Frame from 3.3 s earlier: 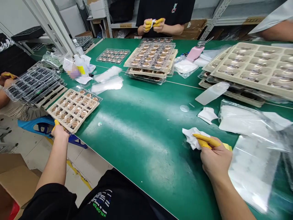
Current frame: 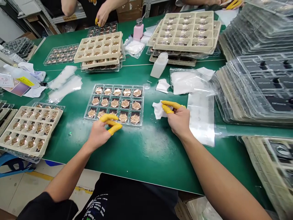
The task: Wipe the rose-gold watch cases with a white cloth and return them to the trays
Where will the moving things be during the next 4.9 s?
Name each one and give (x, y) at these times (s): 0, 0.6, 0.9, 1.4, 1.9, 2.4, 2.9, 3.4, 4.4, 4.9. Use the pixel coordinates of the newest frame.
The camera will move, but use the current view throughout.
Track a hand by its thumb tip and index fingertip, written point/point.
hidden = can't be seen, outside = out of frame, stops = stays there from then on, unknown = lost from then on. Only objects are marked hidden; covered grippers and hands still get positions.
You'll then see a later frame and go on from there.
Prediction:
clear plastic tray of watch cases: (115, 104) (114, 93) stops
white wiping cloth: (159, 110) (162, 105) (161, 109) (178, 61) (164, 54) (150, 114) (143, 113) (144, 113) (139, 114) (145, 113)
rose-gold watch case: (135, 119) (135, 119) (135, 119) (136, 118) (130, 101) (128, 113) (133, 116) (132, 115) (132, 119) (130, 114)
left hand: (117, 128)/(115, 122) (110, 173)/(108, 159) (130, 120)/(130, 115) (135, 121)/(132, 117) (129, 103)/(131, 100) (131, 116)/(131, 112) (132, 120)/(135, 115) (132, 118)/(133, 114) (132, 121)/(136, 117) (132, 116)/(131, 113)
right hand: (163, 107)/(162, 103) (166, 105)/(168, 99) (162, 107)/(165, 103) (179, 60)/(178, 57) (158, 71)/(161, 64) (150, 107)/(150, 104) (143, 120)/(136, 118) (146, 118)/(142, 122) (141, 121)/(134, 122) (146, 116)/(140, 113)

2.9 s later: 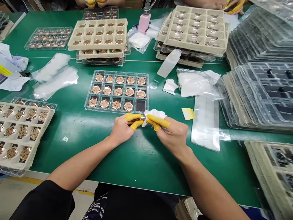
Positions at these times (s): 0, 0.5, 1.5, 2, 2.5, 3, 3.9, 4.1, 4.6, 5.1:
white wiping cloth: (154, 116) (154, 115) (148, 117) (155, 115) (155, 115) (152, 117) (148, 121) (158, 115) (169, 108) (167, 110)
rose-gold watch case: (140, 119) (140, 117) (139, 122) (139, 116) (140, 118) (141, 120) (139, 118) (136, 116) (141, 108) (141, 106)
left hand: (140, 123)/(144, 118) (140, 121)/(141, 117) (140, 124)/(143, 120) (143, 120)/(140, 116) (140, 122)/(142, 117) (141, 124)/(144, 120) (145, 122)/(139, 116) (144, 117)/(136, 111) (145, 110)/(140, 102) (137, 105)/(143, 103)
right hand: (153, 124)/(145, 121) (156, 122)/(151, 126) (151, 124)/(143, 126) (157, 120)/(150, 116) (159, 120)/(151, 119) (152, 123)/(144, 120) (145, 121)/(143, 120) (156, 116)/(152, 115) (172, 109)/(167, 106) (171, 110)/(166, 111)

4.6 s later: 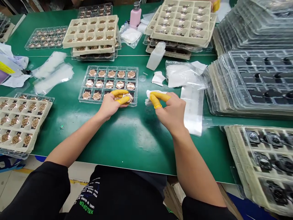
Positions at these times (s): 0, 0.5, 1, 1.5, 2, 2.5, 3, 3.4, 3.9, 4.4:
white wiping cloth: (152, 97) (150, 99) (147, 105) (139, 110) (130, 109) (130, 107) (135, 108) (134, 109) (129, 108) (137, 107)
rose-gold watch case: (116, 96) (117, 97) (118, 97) (127, 111) (121, 114) (120, 113) (124, 107) (125, 112) (121, 114) (125, 108)
left hand: (130, 100)/(128, 94) (126, 96)/(132, 94) (114, 100)/(117, 94) (132, 115)/(132, 110) (129, 116)/(131, 112) (128, 115)/(129, 110) (128, 110)/(126, 107) (127, 115)/(130, 111) (128, 115)/(129, 112) (128, 112)/(128, 109)
right hand: (153, 97)/(151, 96) (152, 98)/(149, 100) (150, 101)/(148, 98) (138, 111)/(133, 106) (137, 114)/(129, 113) (137, 111)/(129, 110) (138, 108)/(133, 107) (139, 112)/(132, 112) (134, 113)/(127, 114) (136, 109)/(131, 108)

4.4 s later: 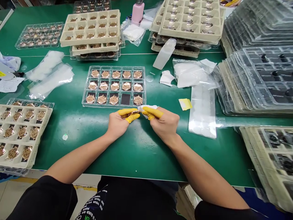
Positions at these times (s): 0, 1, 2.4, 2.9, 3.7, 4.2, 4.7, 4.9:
white wiping cloth: (148, 110) (142, 113) (142, 117) (165, 94) (167, 108) (148, 114) (139, 114) (144, 113)
rose-gold watch case: (136, 112) (134, 115) (136, 111) (127, 100) stops
rose-gold watch case: (114, 100) (114, 100) (114, 100) (113, 99) (113, 99) (135, 111) (131, 119) (135, 116)
left hand: (140, 117)/(138, 113) (140, 120)/(139, 115) (143, 116)/(136, 111) (126, 101)/(133, 97) (109, 101)/(111, 96) (141, 115)/(139, 110) (134, 119)/(141, 120) (135, 117)/(141, 113)
right hand: (148, 113)/(141, 111) (142, 116)/(136, 113) (142, 110)/(141, 107) (171, 95)/(169, 92) (173, 104)/(170, 99) (148, 114)/(144, 109) (144, 118)/(138, 119) (151, 116)/(141, 115)

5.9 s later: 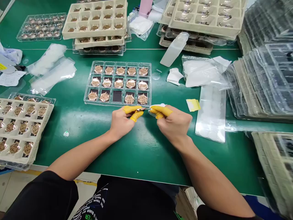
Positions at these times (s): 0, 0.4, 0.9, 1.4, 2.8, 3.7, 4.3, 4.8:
white wiping cloth: (157, 109) (146, 111) (149, 112) (148, 112) (170, 96) (155, 117) (149, 113) (147, 113)
rose-gold watch case: (140, 110) (136, 118) (140, 112) (139, 116) (117, 98) stops
rose-gold watch case: (104, 97) (104, 97) (104, 97) (104, 97) (104, 97) (142, 113) (139, 118) (138, 118)
left hand: (141, 114)/(142, 109) (142, 117)/(145, 115) (142, 114)/(140, 109) (143, 119)/(145, 114) (114, 92)/(113, 88) (145, 117)/(146, 112) (144, 120)/(147, 120) (140, 119)/(144, 117)
right hand: (160, 112)/(150, 109) (153, 118)/(142, 116) (154, 113)/(147, 111) (150, 115)/(142, 112) (174, 99)/(176, 93) (156, 114)/(152, 107) (157, 120)/(147, 115) (153, 120)/(144, 116)

